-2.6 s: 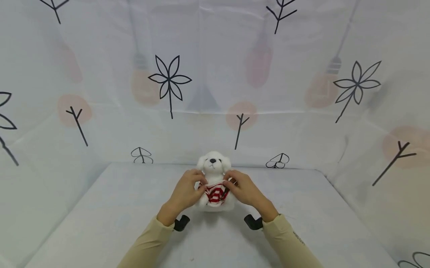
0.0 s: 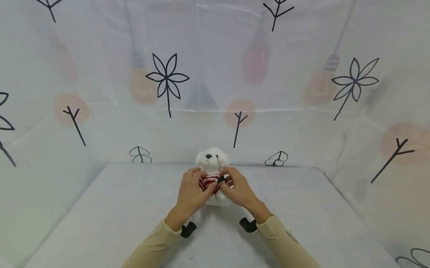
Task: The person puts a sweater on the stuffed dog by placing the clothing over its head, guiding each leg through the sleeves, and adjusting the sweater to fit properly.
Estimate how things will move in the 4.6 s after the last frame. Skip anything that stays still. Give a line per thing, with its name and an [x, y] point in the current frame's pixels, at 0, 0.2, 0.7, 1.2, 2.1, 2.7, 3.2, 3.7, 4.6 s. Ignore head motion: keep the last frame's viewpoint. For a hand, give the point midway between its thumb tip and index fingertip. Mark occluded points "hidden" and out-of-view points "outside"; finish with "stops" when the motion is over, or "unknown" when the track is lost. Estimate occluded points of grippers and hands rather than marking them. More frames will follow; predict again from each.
white stuffed dog: [213, 176] [213, 176] [209, 176] [210, 177] [202, 181] [203, 180] [200, 181] [207, 183] [213, 185]
red and white striped sweater: [212, 184] [211, 183] [208, 181] [208, 181] [203, 188] [203, 188] [201, 188] [207, 190] [213, 186]
left hand: [216, 182] [218, 180] [215, 180] [213, 180] [204, 167] [205, 166] [200, 167] [205, 170] [212, 183]
right hand: [226, 180] [224, 180] [222, 178] [224, 174] [214, 180] [213, 180] [212, 181] [225, 170] [226, 181]

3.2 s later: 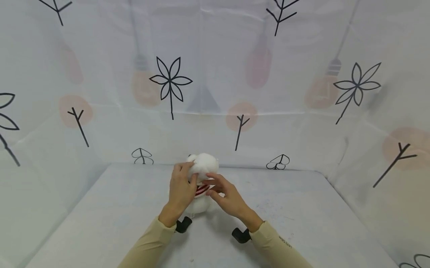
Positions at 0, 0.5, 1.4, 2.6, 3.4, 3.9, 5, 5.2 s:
white stuffed dog: [202, 182] [209, 185] [214, 187] [214, 188] [213, 182] stops
red and white striped sweater: [202, 190] [208, 192] [215, 188] [214, 187] [213, 185] [213, 189] stops
left hand: [202, 169] [207, 172] [213, 185] [214, 193] [210, 195] [206, 204] [213, 195] [215, 200]
right hand: [213, 183] [227, 172] [227, 183] [226, 195] [229, 197] [235, 204] [225, 188] [229, 186]

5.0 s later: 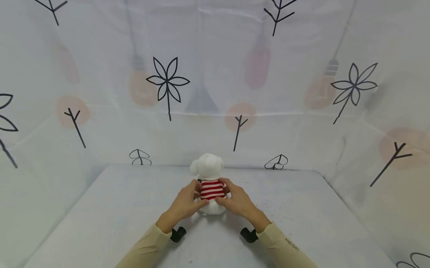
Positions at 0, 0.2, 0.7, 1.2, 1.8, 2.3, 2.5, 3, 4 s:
white stuffed dog: [210, 184] [212, 183] [211, 183] [212, 182] [215, 183] [214, 183] [216, 183] [217, 181] [222, 177]
red and white striped sweater: [212, 189] [214, 189] [215, 188] [218, 187] [221, 187] [219, 189] [224, 188] [222, 188] [221, 189]
left hand: [212, 196] [214, 201] [208, 192] [215, 201] [206, 188] [214, 185] [226, 194] [211, 181] [219, 177]
right hand: [223, 189] [228, 186] [223, 189] [230, 186] [230, 180] [224, 179] [231, 175] [230, 176] [238, 176]

